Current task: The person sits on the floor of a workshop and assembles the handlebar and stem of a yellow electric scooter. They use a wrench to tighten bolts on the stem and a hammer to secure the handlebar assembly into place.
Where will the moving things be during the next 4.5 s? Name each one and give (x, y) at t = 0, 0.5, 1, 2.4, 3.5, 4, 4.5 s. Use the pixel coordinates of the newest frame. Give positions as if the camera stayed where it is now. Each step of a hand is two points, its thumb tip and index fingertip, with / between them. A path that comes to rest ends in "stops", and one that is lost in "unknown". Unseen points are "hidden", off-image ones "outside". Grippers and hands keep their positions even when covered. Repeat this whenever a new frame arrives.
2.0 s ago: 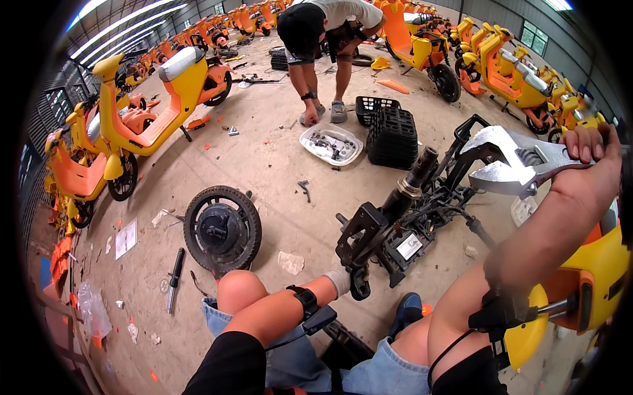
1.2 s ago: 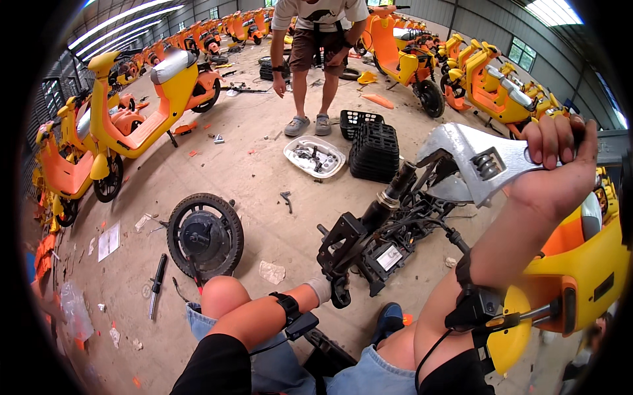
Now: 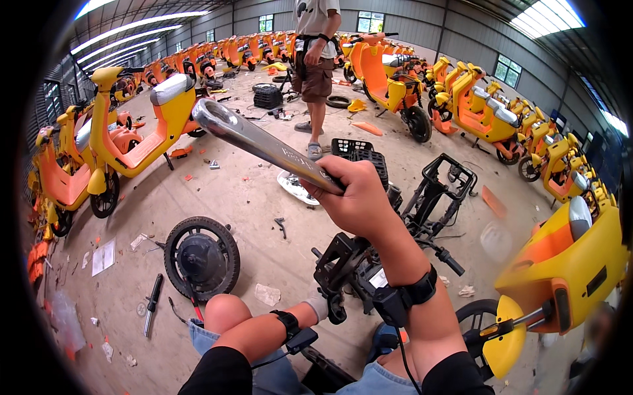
large silver adjustable wrench: (292, 163) (288, 146) (293, 140) (366, 190) (487, 159) (473, 153) (425, 170)
black scooter fork and steering stem: (346, 259) (344, 257) (328, 253) (364, 264) (348, 248) (352, 250) (360, 257)
left hand: (341, 282)/(348, 281) (340, 289)/(347, 286) (339, 291)/(347, 287) (340, 285)/(346, 286) (329, 283)/(334, 290) (331, 275)/(339, 281) (332, 273)/(343, 274)
right hand: (304, 184)/(312, 179) (295, 160)/(305, 164) (305, 154)/(312, 154) (445, 110)/(426, 133) (517, 117)/(500, 132) (497, 114)/(483, 127) (467, 106)/(455, 123)

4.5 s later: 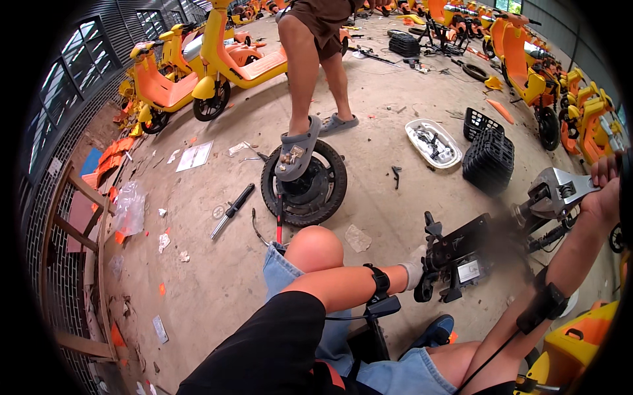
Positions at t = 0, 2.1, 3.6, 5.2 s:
large silver adjustable wrench: (579, 188) (582, 194) (617, 162) (608, 170)
black scooter fork and steering stem: (470, 242) (473, 235) (481, 234) (473, 234)
left hand: (439, 245)/(448, 252) (286, 202)/(287, 200) (448, 225)/(463, 234) (441, 241)/(451, 254)

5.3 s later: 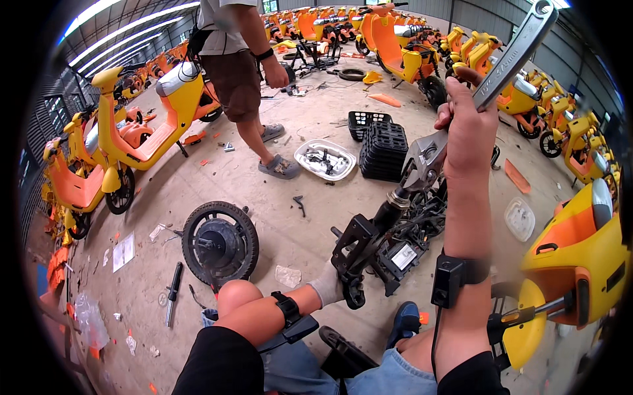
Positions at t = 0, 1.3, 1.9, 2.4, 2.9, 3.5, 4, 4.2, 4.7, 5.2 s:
large silver adjustable wrench: (473, 107) (485, 156) (395, 216) (481, 246) (419, 267) (307, 160) (301, 114) (312, 106) (508, 144) (474, 212)
black scooter fork and steering stem: (372, 232) (375, 231) (362, 241) (373, 232) (372, 236) (370, 237) (369, 244) (360, 243) (377, 233) (372, 235)
left hand: (351, 248)/(366, 255) (371, 250)/(380, 249) (358, 250)/(367, 259) (366, 245)/(377, 253) (364, 244)/(377, 252) (355, 246)/(367, 253) (354, 249)/(365, 256) (353, 248)/(365, 255) (365, 249)/(371, 255) (359, 248)/(366, 254)
right hand: (453, 76)/(454, 72) (436, 158)/(412, 172) (375, 212)/(366, 194) (440, 235)/(430, 235) (371, 245)/(391, 238) (326, 179)/(336, 172) (310, 134)/(330, 140) (315, 122)/(331, 129) (487, 107)/(469, 144) (393, 202)/(400, 204)

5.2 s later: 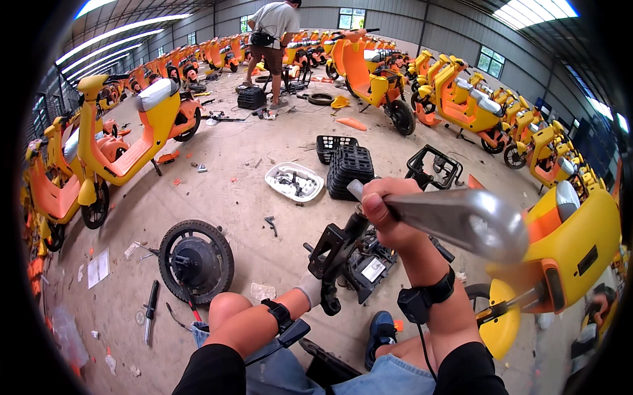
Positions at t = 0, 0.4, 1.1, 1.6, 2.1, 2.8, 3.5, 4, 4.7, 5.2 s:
large silver adjustable wrench: (425, 209) (307, 178) (289, 144) (453, 143) (438, 169) (375, 107) (357, 100) (354, 105) (486, 128) (454, 112)
black scooter fork and steering stem: (341, 247) (332, 248) (327, 250) (343, 245) (344, 244) (352, 242) (365, 251) (358, 250) (349, 241) (325, 251)
left hand: (330, 261)/(336, 266) (320, 263)/(330, 269) (316, 267)/(328, 269) (333, 260)/(341, 261) (329, 259)/(336, 264) (327, 259)/(335, 270) (335, 279)/(340, 280) (337, 273)/(344, 276) (325, 268)/(336, 272) (315, 266)/(327, 273)
right hand: (361, 205)/(366, 208) (314, 194)/(318, 184) (303, 161)/(314, 162) (416, 129)/(407, 157) (400, 167)/(390, 178) (352, 111)/(355, 137) (342, 101)/(349, 126) (338, 106)/(338, 127) (472, 109)/(459, 135) (425, 101)/(420, 136)

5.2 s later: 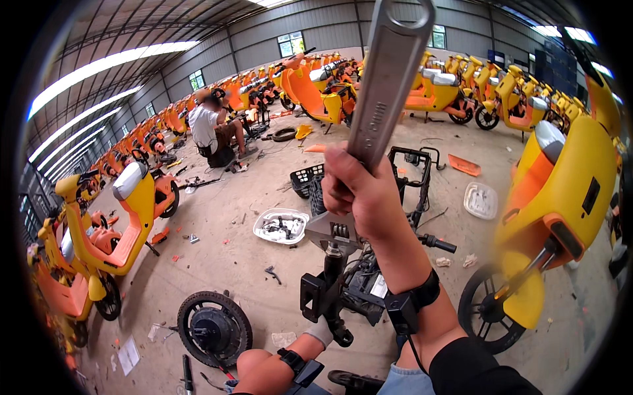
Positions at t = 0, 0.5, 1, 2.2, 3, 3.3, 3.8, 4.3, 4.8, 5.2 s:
large silver adjustable wrench: (371, 138) (323, 160) (396, 167) (378, 211) (403, 233) (400, 210) (350, 173) (289, 175) (316, 161) (336, 160)
black scooter fork and steering stem: (328, 286) (327, 291) (327, 288) (347, 274) (344, 277) (342, 281) (320, 286) (328, 292) (330, 289) (345, 283)
right hand: (331, 144)/(344, 179) (293, 173)/(305, 199) (352, 187)/(360, 210) (348, 212)/(351, 231) (383, 229)/(378, 246) (359, 210)/(362, 233) (314, 189)/(325, 213) (276, 185)/(290, 201) (292, 169)/(297, 175) (319, 136)/(312, 164)

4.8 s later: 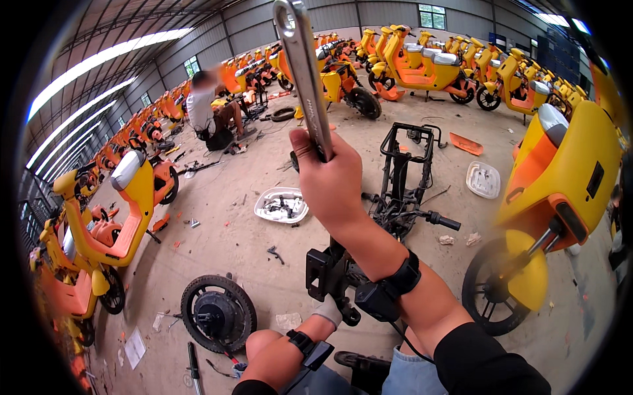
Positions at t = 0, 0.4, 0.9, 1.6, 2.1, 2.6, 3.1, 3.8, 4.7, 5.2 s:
large silver adjustable wrench: (318, 128) (339, 127) (352, 121) (401, 178) (414, 198) (414, 183) (414, 173) (406, 144) (317, 123) (266, 118)
black scooter fork and steering stem: (331, 269) (347, 261) (350, 258) (340, 258) (339, 260) (340, 259) (339, 258) (339, 258) (334, 267) (309, 270)
right hand: (293, 137)/(298, 144) (321, 103)/(314, 133) (323, 110)/(330, 143) (344, 190)/(349, 211) (369, 207)/(364, 225) (385, 187)/(375, 209) (395, 170)/(383, 193) (378, 139)/(374, 171) (291, 125)/(303, 148) (276, 140)/(286, 147)

